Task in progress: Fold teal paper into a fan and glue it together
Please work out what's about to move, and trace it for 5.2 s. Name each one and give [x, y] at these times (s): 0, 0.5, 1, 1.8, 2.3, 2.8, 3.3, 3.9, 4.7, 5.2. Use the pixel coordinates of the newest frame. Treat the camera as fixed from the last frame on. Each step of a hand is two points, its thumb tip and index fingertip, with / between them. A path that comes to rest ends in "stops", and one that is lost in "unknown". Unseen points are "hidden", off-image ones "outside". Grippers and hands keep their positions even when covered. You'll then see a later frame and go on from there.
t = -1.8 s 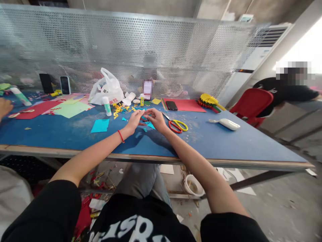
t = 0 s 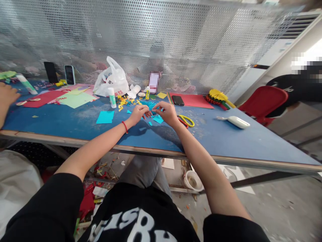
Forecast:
left hand: [149, 110]/[149, 114] [150, 111]/[150, 114] [156, 109]/[150, 113] [155, 110]/[150, 112] [154, 110]/[150, 112] [154, 108]/[152, 110] [152, 107]/[151, 108] [152, 108]/[151, 109] [152, 110]/[152, 112] [151, 110]/[151, 111]
right hand: [152, 110]/[153, 111] [151, 111]/[155, 109] [153, 108]/[155, 107] [152, 109]/[154, 108] [151, 111]/[153, 110] [153, 108]/[155, 108] [154, 106]/[158, 105] [154, 106]/[161, 106] [151, 109]/[158, 108] [152, 109]/[158, 108]

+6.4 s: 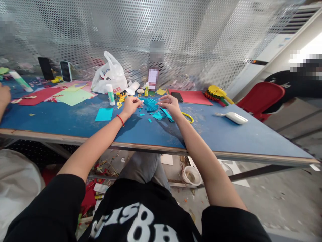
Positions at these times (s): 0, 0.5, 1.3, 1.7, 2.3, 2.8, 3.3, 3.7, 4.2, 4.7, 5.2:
small folded teal paper strip: [143, 101] [141, 104] [142, 97] [149, 110] [149, 108] [133, 96] [133, 99] hidden hidden hidden [138, 100]
left hand: [144, 101]/[142, 105] [142, 103]/[138, 108] [141, 98]/[143, 99] [151, 112]/[148, 111] [152, 109]/[147, 110] [136, 95]/[135, 97] [134, 97]/[133, 99] [125, 94]/[125, 94] [116, 90]/[116, 90] [125, 92]/[125, 94] [139, 99]/[136, 104]
right hand: [157, 103]/[160, 100] [153, 114]/[152, 112] [152, 112]/[153, 112] [150, 111]/[152, 111] [150, 108]/[152, 108] [158, 106]/[158, 108] [159, 109]/[157, 109] [136, 126]/[140, 116] unknown

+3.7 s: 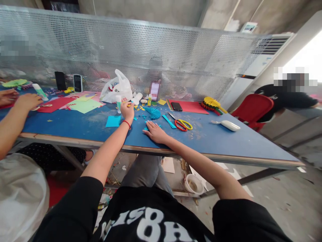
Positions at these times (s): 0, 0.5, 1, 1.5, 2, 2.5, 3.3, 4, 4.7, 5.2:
small folded teal paper strip: hidden hidden hidden [144, 109] [145, 114] stops
left hand: [132, 104]/[132, 104] [124, 100]/[125, 100] [132, 102]/[132, 103] [145, 108]/[142, 112] [148, 111]/[141, 116] [148, 113]/[142, 118] [147, 112]/[143, 117] [150, 112]/[143, 117] [146, 113]/[143, 118] [146, 112]/[143, 117]

